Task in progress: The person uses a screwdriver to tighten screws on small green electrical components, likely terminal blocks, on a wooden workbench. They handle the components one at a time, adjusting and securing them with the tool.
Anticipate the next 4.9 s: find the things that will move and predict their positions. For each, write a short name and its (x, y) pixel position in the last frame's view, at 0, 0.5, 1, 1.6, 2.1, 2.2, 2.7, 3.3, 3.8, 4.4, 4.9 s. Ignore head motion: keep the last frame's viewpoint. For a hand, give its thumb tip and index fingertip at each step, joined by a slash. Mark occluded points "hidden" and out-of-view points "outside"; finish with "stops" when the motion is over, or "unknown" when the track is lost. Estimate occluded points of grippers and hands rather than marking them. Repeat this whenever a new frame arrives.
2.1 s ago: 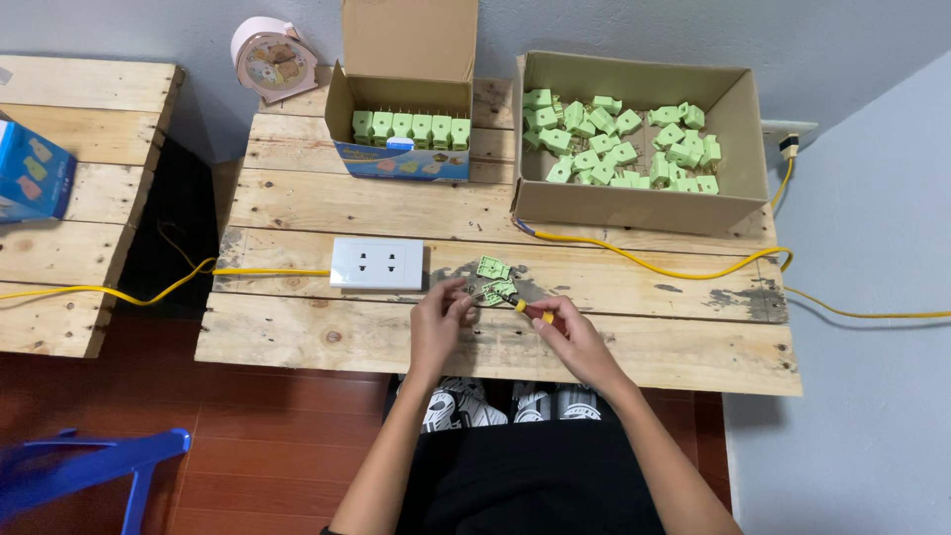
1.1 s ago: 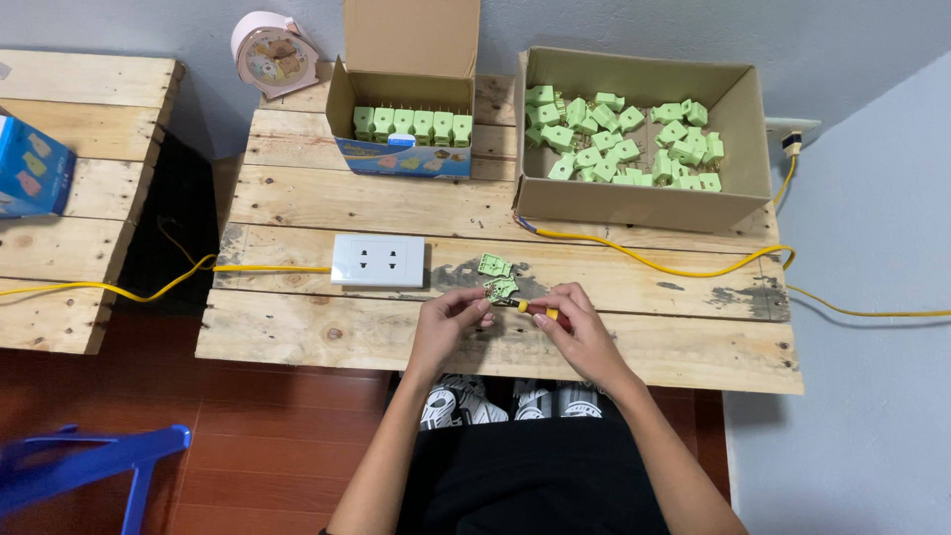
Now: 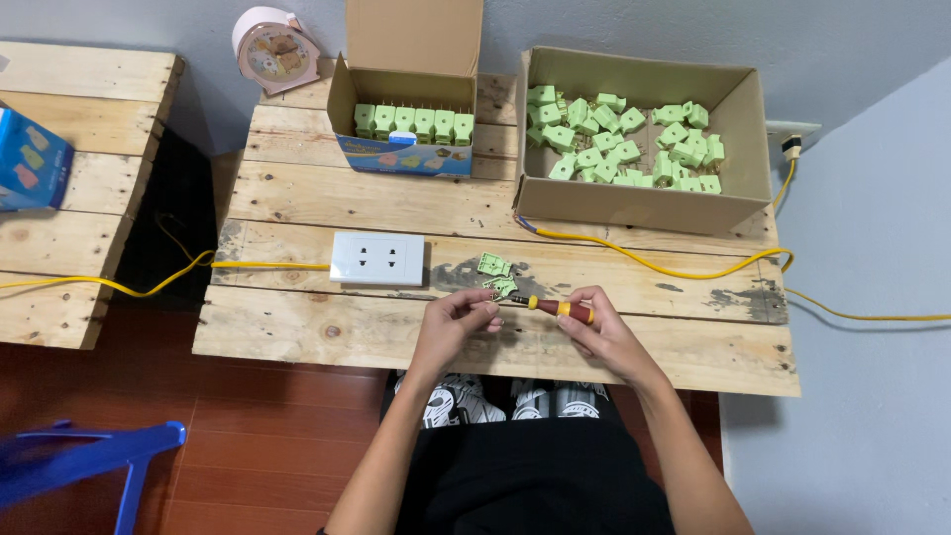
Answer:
red and yellow screwdriver: (547, 306) (547, 306) (541, 307) (544, 308) (546, 310) (546, 309) (545, 310) (561, 289) (570, 288) (550, 283) (552, 288)
left hand: (496, 309)/(495, 295) (499, 312)/(497, 298) (498, 309)/(496, 296) (500, 315)/(496, 301) (501, 315)/(498, 302) (502, 315)/(498, 303) (502, 315)/(497, 303) (473, 312)/(482, 300) (470, 313)/(482, 306) (493, 309)/(475, 268) (496, 308)/(477, 262)
right hand: (563, 321)/(565, 305) (556, 323)/(565, 296) (560, 304)/(555, 316) (570, 305)/(564, 319) (563, 325)/(567, 309) (573, 303)/(565, 316) (565, 312)/(561, 316) (581, 293)/(576, 295) (587, 292)/(586, 297) (550, 297)/(559, 281) (485, 270)/(489, 267)

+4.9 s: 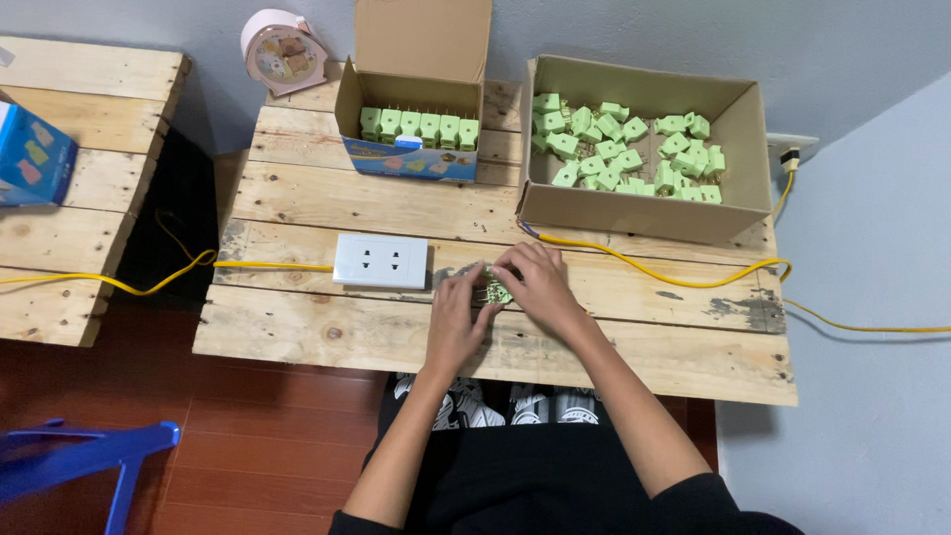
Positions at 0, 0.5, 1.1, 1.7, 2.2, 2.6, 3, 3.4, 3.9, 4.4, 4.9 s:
green plug body with pins: (498, 293) (492, 294) (494, 292) (494, 296) (496, 294) (498, 294) (504, 281) (515, 285) stops
green plug cover half: (492, 270) (487, 273) (494, 289) (494, 293) (496, 291) (500, 293) (504, 279) hidden hidden hidden hidden
left hand: (501, 310)/(483, 264) (499, 311)/(474, 259) (474, 311)/(455, 253) (472, 309)/(456, 258) (474, 313)/(466, 260) (475, 314)/(468, 262) (470, 269)/(468, 242) (470, 227)/(468, 221) (508, 260)/(502, 260) (513, 290)/(511, 276) (523, 310)/(522, 279)
right hand: (491, 272)/(495, 269) (488, 289)/(495, 280) (498, 304)/(496, 293) (496, 313)/(499, 307) (493, 308)/(491, 294) (492, 311)/(492, 293) (510, 295)/(507, 284) (528, 287)/(520, 279) stops

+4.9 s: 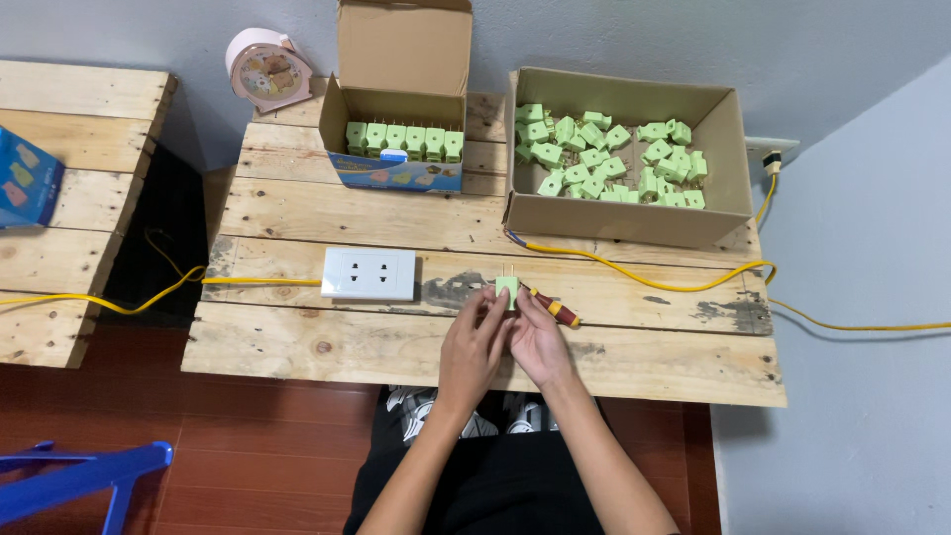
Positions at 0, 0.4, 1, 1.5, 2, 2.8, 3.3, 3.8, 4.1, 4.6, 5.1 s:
red and yellow screwdriver: (545, 302) (545, 302) (545, 302) (545, 302) (545, 302) (545, 302) (545, 302) (545, 302) (545, 302) (523, 306) (490, 317)
green plug body with pins: (507, 291) (510, 293) (464, 282) (453, 290) (453, 291) (461, 294) (452, 296) (454, 297) stops
left hand: (510, 321)/(508, 289) (512, 318)/(508, 286) (465, 294)/(468, 286) (442, 292)/(455, 288) (442, 291)/(454, 290) (458, 302)/(463, 297) (441, 299)/(451, 297) (444, 300)/(454, 301) stops
right hand: (513, 291)/(511, 285) (520, 291)/(514, 283) (474, 303)/(474, 282) (472, 245)/(481, 238) (457, 277)/(464, 275) (474, 293)/(484, 299) (450, 292)/(456, 286) (455, 300)/(457, 293) (454, 302)/(459, 281) (534, 317)/(531, 303) (505, 327)/(502, 309)

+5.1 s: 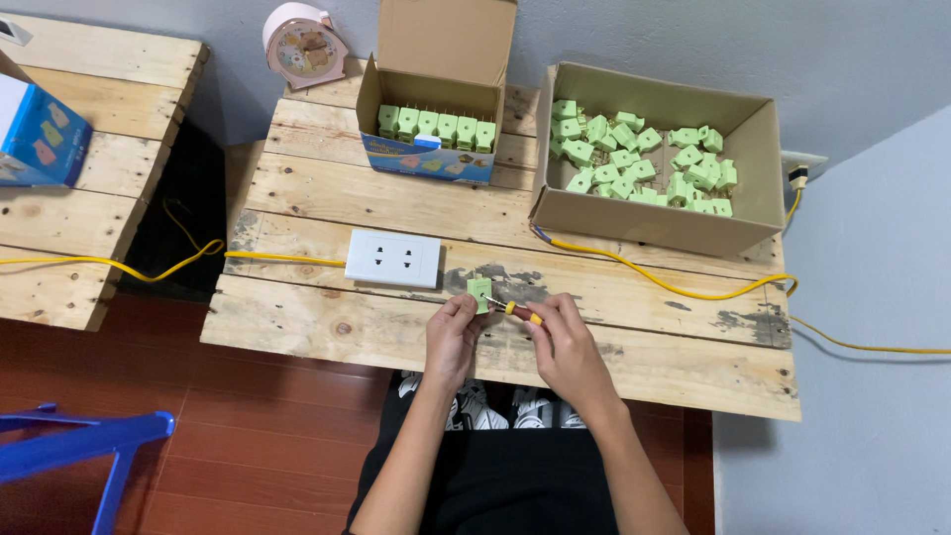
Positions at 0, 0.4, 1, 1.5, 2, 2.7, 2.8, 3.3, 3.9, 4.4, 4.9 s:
left hand: (470, 295)/(477, 297) (477, 294)/(481, 296) (480, 296)/(484, 298) stops
right hand: (528, 323)/(526, 306) (524, 310)/(529, 291) (521, 321)/(553, 305) (537, 329)/(557, 324) (530, 334)/(561, 299) (541, 328)/(563, 326) (545, 317)/(564, 327) (540, 332)/(556, 309) (535, 332)/(562, 307) (533, 328)/(558, 329) (541, 318)/(564, 333)

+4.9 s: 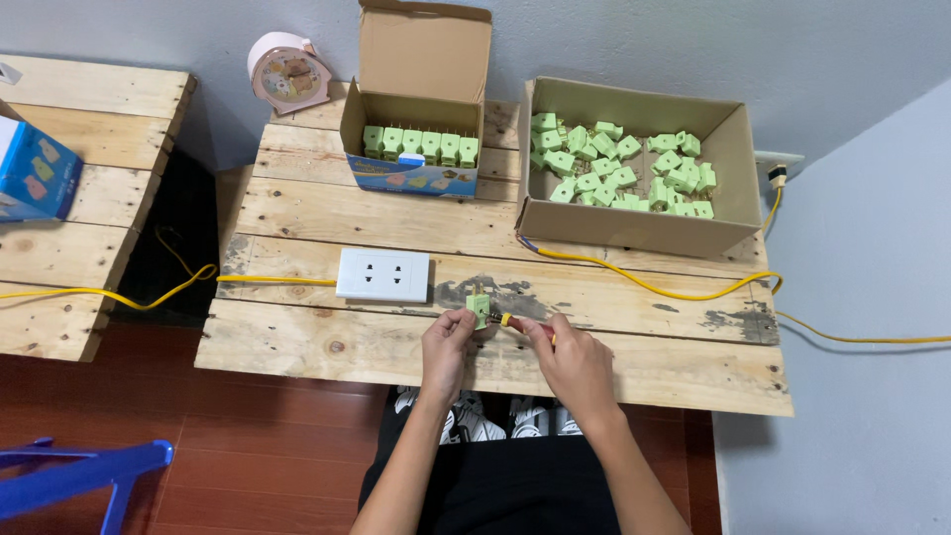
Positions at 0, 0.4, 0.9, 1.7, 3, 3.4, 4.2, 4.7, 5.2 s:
red and yellow screwdriver: (517, 324) (517, 327) (517, 323) (526, 323) (548, 306) stops
left hand: (473, 309)/(479, 310) (476, 312)/(478, 313) (474, 310)/(479, 311) (484, 314)/(480, 303) (423, 165)/(428, 166) (402, 160)/(407, 169) (406, 168)/(406, 165) (439, 131)/(420, 130) (559, 175)/(568, 165)
right hand: (525, 326)/(550, 339) (519, 329)/(540, 334) (521, 341)/(543, 312) (536, 317)/(551, 338) (560, 309)/(558, 311) stops

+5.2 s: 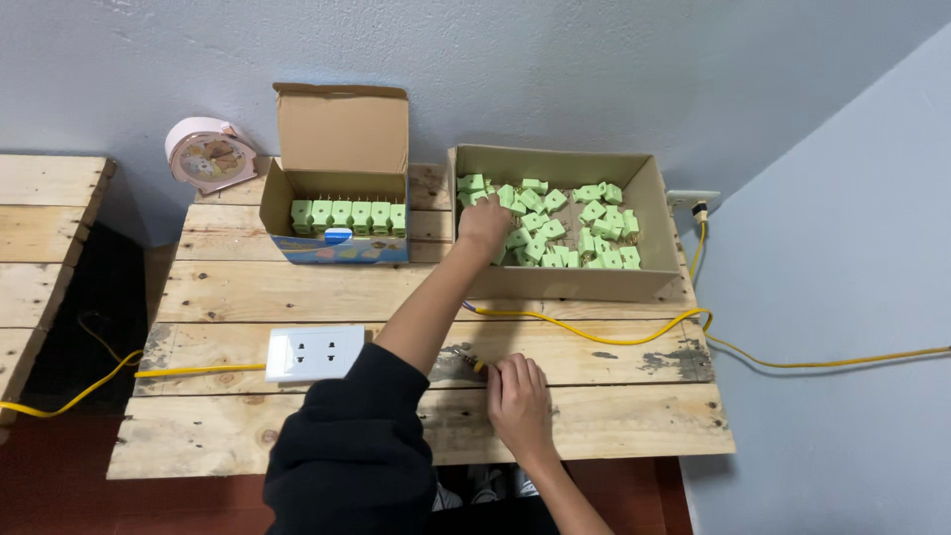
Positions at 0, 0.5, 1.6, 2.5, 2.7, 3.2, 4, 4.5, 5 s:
red and yellow screwdriver: (484, 370) (483, 370) (456, 395) (446, 385) (446, 383) (457, 372) (454, 366) stops
green two-pin plug: hidden (502, 205) (417, 355) (420, 357) (420, 359) (427, 358) stops
left hand: (491, 230)/(499, 218) (519, 215)/(503, 196) (417, 366)/(418, 345) (420, 366)/(422, 346) (422, 364)/(423, 346) (427, 363)/(428, 345) stops
right hand: (493, 370)/(496, 374) (492, 371)/(494, 374) (448, 398)/(450, 389) (447, 390)/(444, 404) (445, 383)/(446, 391) (462, 389)/(449, 380) (474, 380)/(469, 369) (469, 386)/(453, 366) (458, 372)/(463, 357)

